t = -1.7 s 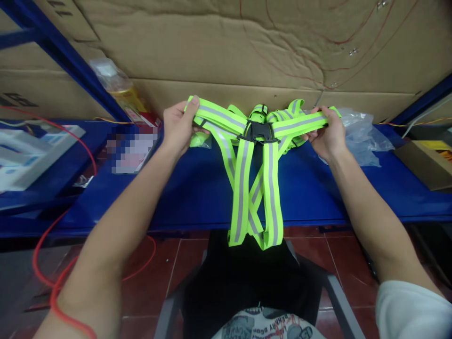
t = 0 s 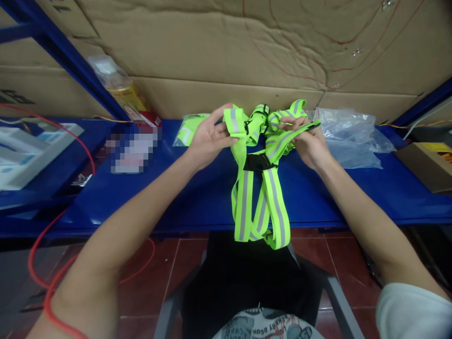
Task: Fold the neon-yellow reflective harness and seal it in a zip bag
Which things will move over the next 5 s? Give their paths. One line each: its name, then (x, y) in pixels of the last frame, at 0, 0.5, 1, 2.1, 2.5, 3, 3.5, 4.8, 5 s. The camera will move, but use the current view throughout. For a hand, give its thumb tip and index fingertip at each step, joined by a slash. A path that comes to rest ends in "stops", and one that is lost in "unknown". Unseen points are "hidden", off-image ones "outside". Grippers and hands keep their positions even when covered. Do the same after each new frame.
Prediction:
neon-yellow reflective harness: (259, 179) (260, 181) (249, 189) (249, 193) (250, 197) (251, 196) (251, 193) (252, 187) (254, 188)
left hand: (243, 142)/(238, 116) (243, 126)/(237, 129) (256, 144)/(252, 157) (254, 160)/(251, 150) (245, 169)/(247, 165) (249, 176)/(248, 167) (245, 173)/(248, 162) (247, 162)/(253, 148) (247, 163)/(245, 146)
right hand: (286, 134)/(295, 131) (290, 138)/(286, 128) (272, 147)/(266, 140) (258, 161)/(254, 148) (258, 189)/(250, 164) (256, 186)/(251, 164) (254, 178)/(257, 161) (261, 161)/(258, 146) (262, 160)/(263, 158)

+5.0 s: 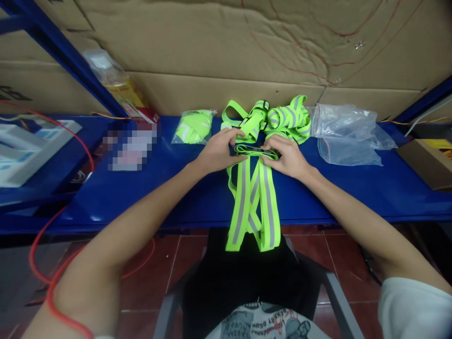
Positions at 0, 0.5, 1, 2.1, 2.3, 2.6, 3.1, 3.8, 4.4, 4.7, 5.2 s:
neon-yellow reflective harness: (254, 185) (255, 187) (255, 189) (262, 186) (262, 185) (260, 182) (261, 177) (262, 167) (257, 162) (257, 164) (255, 165)
left hand: (246, 160)/(244, 142) (249, 164)/(247, 149) (247, 162)/(245, 148) (246, 158)/(245, 157) (244, 160)/(247, 152) (245, 167)/(242, 150) (246, 161)/(239, 160) (247, 159)/(247, 148) (249, 156)/(244, 145) (244, 160)/(242, 155) (243, 169)/(241, 157)
right hand: (261, 157)/(263, 155) (262, 159)/(263, 159) (258, 165)/(265, 164) (260, 160)/(256, 152) (260, 164)/(256, 157) (260, 168)/(254, 148) (260, 166)/(258, 150) (264, 160)/(263, 150) (267, 158)/(273, 151) (269, 166)/(271, 157) (268, 172)/(260, 152)

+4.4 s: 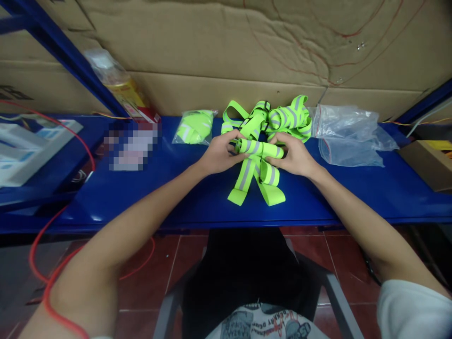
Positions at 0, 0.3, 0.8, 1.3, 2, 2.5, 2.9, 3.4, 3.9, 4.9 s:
neon-yellow reflective harness: (258, 162) (257, 164) (256, 166) (255, 165) (254, 166) (256, 165) (253, 159) (255, 160) (253, 160) (262, 135)
left hand: (250, 156)/(245, 145) (245, 160)/(243, 155) (243, 169)/(242, 157) (247, 177)/(241, 153) (249, 169)/(242, 156) (249, 171)/(253, 144) (251, 171)/(257, 144) (250, 158)/(255, 150) (245, 171)/(250, 146) (256, 140)/(253, 141)
right hand: (268, 158)/(274, 151) (270, 166)/(272, 157) (269, 172)/(261, 152) (263, 174)/(254, 150) (261, 178)/(253, 145) (265, 173)/(257, 152) (264, 164)/(262, 152) (264, 164)/(259, 157) (255, 176)/(256, 154) (254, 153)/(269, 125)

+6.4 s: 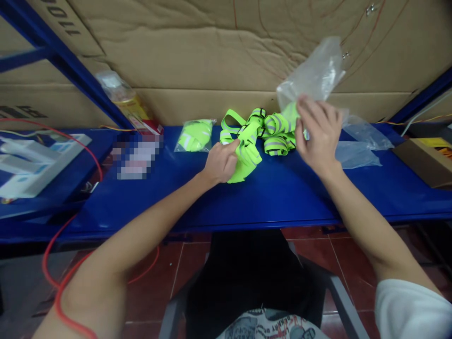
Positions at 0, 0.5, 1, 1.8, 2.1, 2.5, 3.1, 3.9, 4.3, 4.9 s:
neon-yellow reflective harness: (244, 160) (251, 163) (248, 158) (247, 157) (246, 155) (246, 155) (244, 152) (248, 155) (251, 155) (259, 151)
clear plastic zip bag: (312, 80) (273, 117) (270, 119) (277, 118) (265, 113) (271, 113) (275, 112) (286, 120) (287, 120) (298, 116)
left hand: (236, 153)/(240, 155) (247, 161)/(253, 153) (246, 150)/(240, 133) (247, 146)/(245, 142) (246, 146)/(243, 139) (245, 146)/(239, 130) (244, 146)/(241, 134) (254, 158)/(235, 131) (250, 148)/(236, 131) (256, 162)/(252, 133)
right hand: (294, 125)/(292, 107) (265, 151)/(253, 136) (268, 151)/(252, 138) (267, 153)/(253, 143) (267, 151)/(268, 137) (266, 154)/(261, 154) (260, 140)/(273, 150) (256, 152)/(260, 134) (254, 158)/(257, 134) (258, 157)/(261, 133)

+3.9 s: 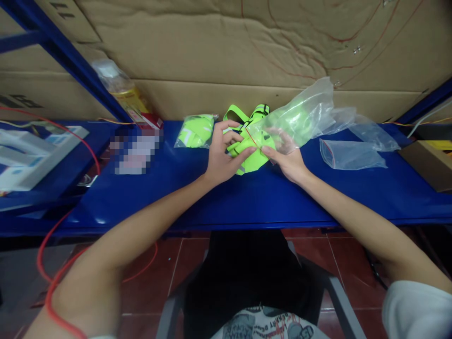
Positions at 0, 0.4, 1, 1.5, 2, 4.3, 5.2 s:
neon-yellow reflective harness: (251, 153) (254, 153) (262, 149) (262, 145) (262, 145) (264, 150) (268, 150)
clear plastic zip bag: (295, 117) (295, 117) (307, 112) (303, 106) (298, 128) (245, 116) (246, 116)
left hand: (258, 156)/(239, 128) (254, 146)/(240, 127) (259, 160)/(256, 130) (256, 157)/(255, 139) (256, 160)/(255, 131) (259, 151)/(252, 143) (249, 140)/(246, 143)
right hand: (260, 150)/(264, 131) (258, 156)/(261, 131) (262, 156)/(265, 130) (266, 153)/(267, 127) (263, 160)/(262, 138) (259, 146)/(263, 138) (258, 149)/(261, 133)

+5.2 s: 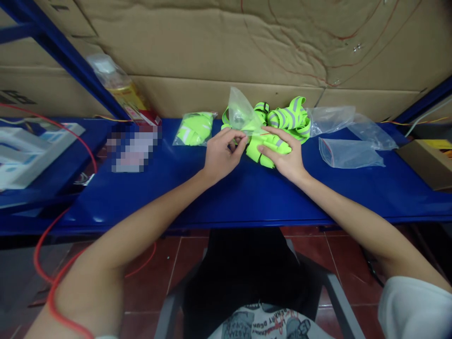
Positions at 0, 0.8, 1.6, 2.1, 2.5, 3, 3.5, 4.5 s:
neon-yellow reflective harness: (268, 148) (274, 137) (252, 134) (253, 131) (253, 127) (251, 130) (254, 131) (262, 126)
clear plastic zip bag: (245, 114) (264, 97) (247, 122) (252, 124) (254, 126) (251, 129) (254, 133) (261, 126)
left hand: (248, 138)/(245, 142) (271, 165)/(260, 129) (255, 152)/(252, 129) (249, 148)/(248, 125) (240, 145)/(250, 135) (239, 138)/(246, 136) (251, 150)/(256, 151) (255, 154)/(232, 108)
right hand: (257, 147)/(260, 131) (274, 128)/(272, 120) (257, 146)/(263, 123) (260, 141)/(263, 131) (259, 146)/(269, 139) (260, 147)/(256, 140) (259, 149)/(257, 138) (280, 127)/(271, 126)

